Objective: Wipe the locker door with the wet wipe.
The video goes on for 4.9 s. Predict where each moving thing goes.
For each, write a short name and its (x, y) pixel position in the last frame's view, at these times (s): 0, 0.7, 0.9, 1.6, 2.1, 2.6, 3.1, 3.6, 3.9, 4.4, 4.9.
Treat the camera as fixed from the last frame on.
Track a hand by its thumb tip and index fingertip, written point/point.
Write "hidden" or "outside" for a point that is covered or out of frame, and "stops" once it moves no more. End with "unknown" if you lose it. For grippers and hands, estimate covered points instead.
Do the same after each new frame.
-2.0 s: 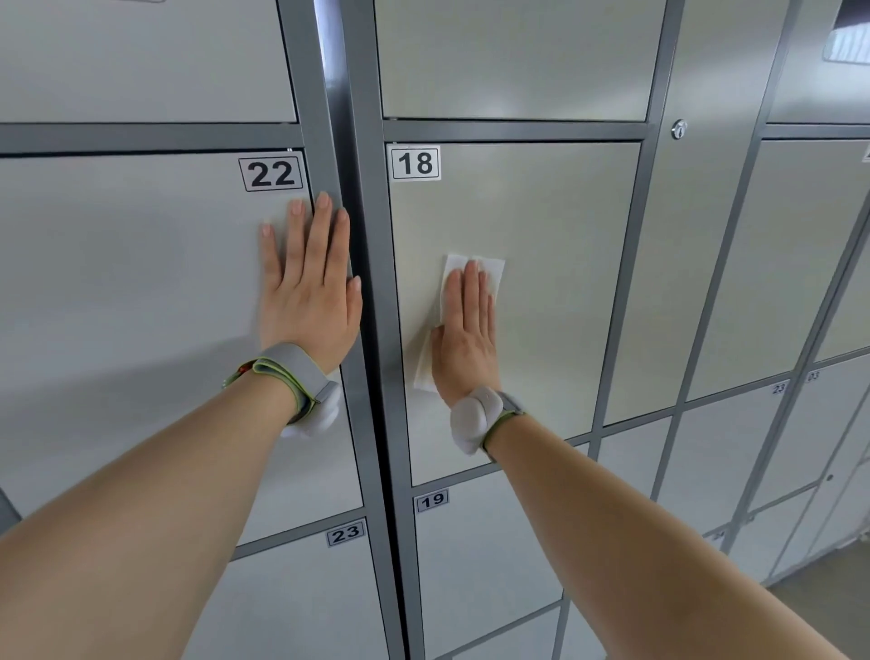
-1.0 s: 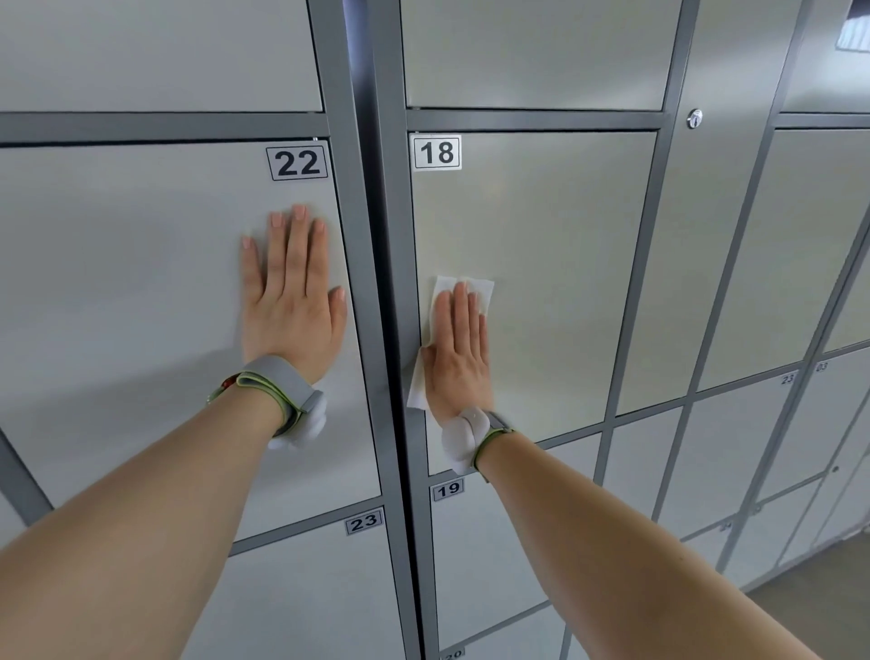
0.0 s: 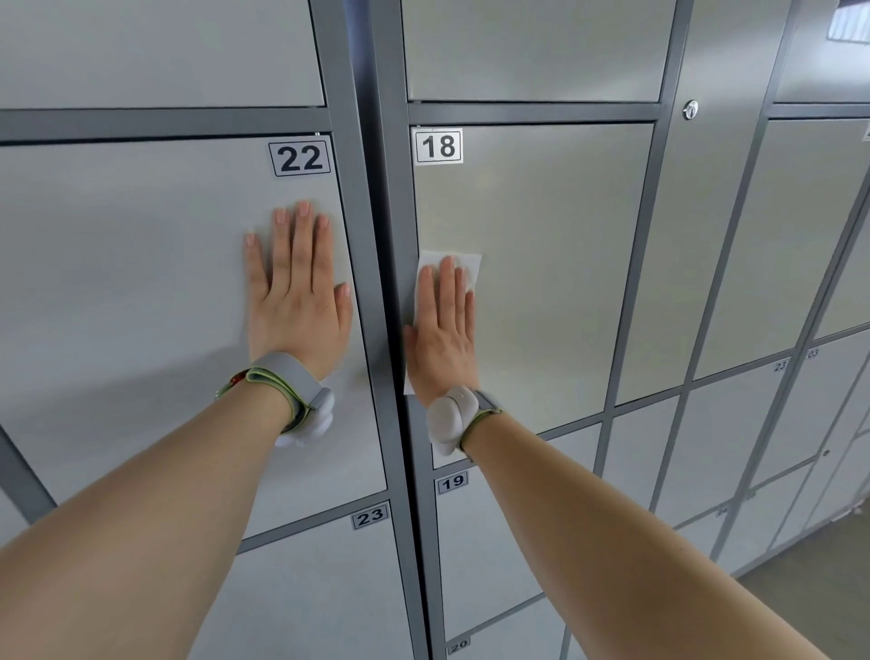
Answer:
white wet wipe: (440, 323) (461, 341) (466, 367) (507, 359) (534, 352) (555, 319) (565, 296) (584, 321) (599, 301) (605, 279) (597, 339)
left hand: (340, 275)/(313, 209) (342, 277)/(315, 207) (340, 277)/(314, 208) (409, 283)/(396, 222) (431, 269)/(414, 207) (447, 265)/(419, 209) (446, 264)/(418, 208) (449, 262)/(419, 209) (448, 268)/(419, 214) (449, 265)/(416, 213) (446, 273)/(414, 218)
right hand: (419, 319)/(437, 267) (424, 333)/(455, 286) (431, 361)/(469, 317) (491, 348)/(517, 309) (516, 336)/(548, 301) (531, 300)/(568, 266) (539, 277)/(571, 241) (562, 295)/(601, 269) (573, 283)/(607, 251) (578, 261)/(610, 228) (569, 323)/(607, 292)

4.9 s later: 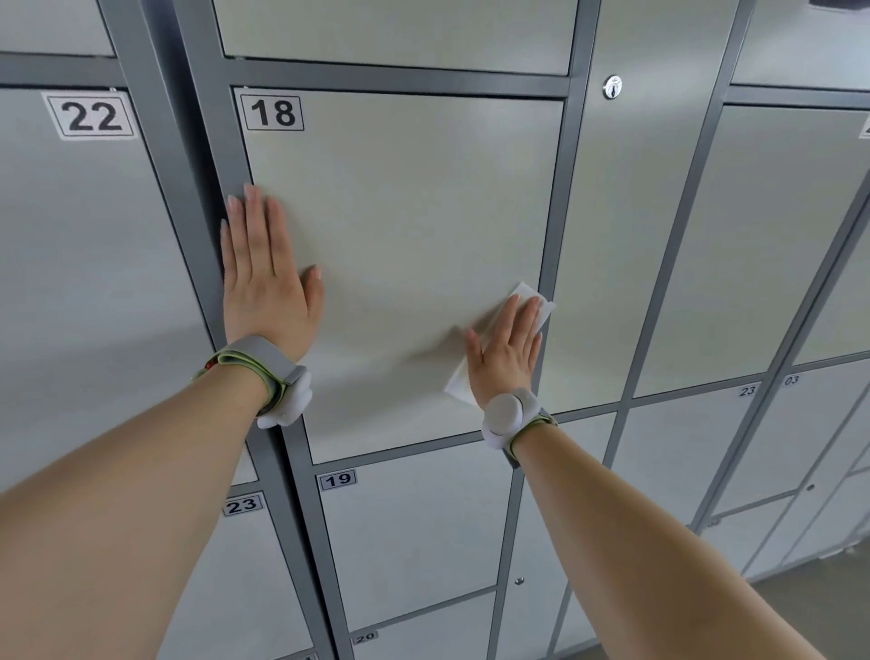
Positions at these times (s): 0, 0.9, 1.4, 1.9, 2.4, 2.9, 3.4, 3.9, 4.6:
white wet wipe: (499, 344) (481, 333) (458, 370) (438, 391) (421, 390) (401, 353) (377, 342) (346, 363) (334, 329)
left hand: (307, 259)/(260, 194) (290, 292)/(261, 224) (291, 292)/(257, 225) (284, 302)/(257, 235) (278, 315)/(258, 247) (247, 311)/(196, 246) (243, 321)/(203, 250) (211, 346)/(167, 278) (198, 355)/(169, 288)
right hand: (467, 325)/(518, 294) (454, 310)/(499, 280) (428, 344)/(480, 318) (403, 376)/(451, 340) (386, 383)/(427, 339) (356, 349)/(395, 299) (329, 339)/(366, 286) (301, 380)/(320, 316) (296, 356)/(295, 292)

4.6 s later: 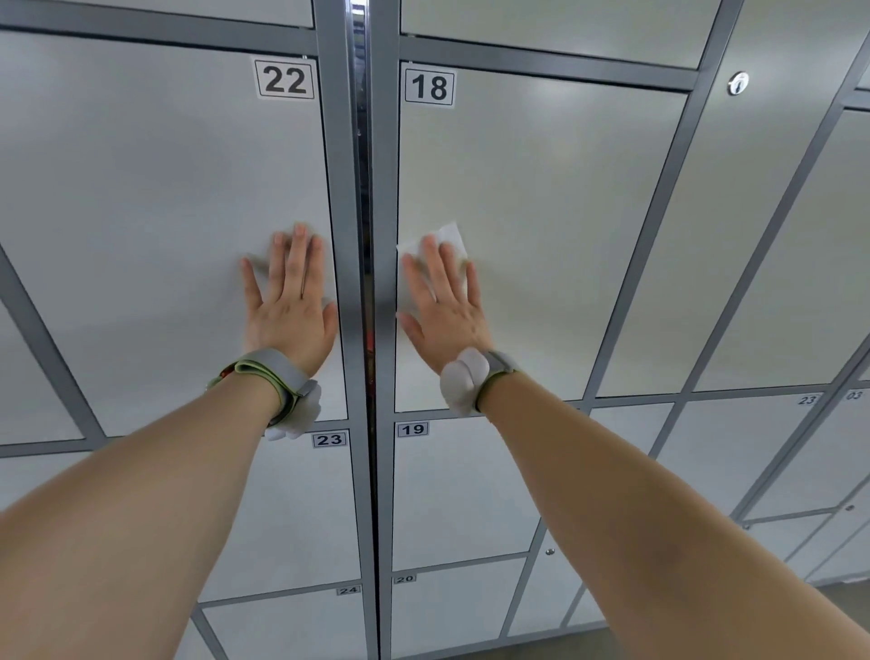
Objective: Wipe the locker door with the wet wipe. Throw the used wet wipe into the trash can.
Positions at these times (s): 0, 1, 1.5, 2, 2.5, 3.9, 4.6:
white wet wipe: (440, 290) (447, 330) (438, 332) (435, 295) (421, 322) (284, 419) (212, 460)
left hand: (323, 299)/(308, 237) (314, 316)/(301, 253) (321, 321)/(303, 258) (319, 333)/(305, 269) (317, 334)/(305, 272) (160, 398)/(177, 346) (114, 436)/(135, 409)
right hand: (404, 310)/(410, 253) (481, 343)/(428, 295) (464, 332)/(418, 296) (449, 321)/(405, 268) (439, 333)/(401, 309) (311, 385)/(297, 369) (237, 418)/(235, 414)

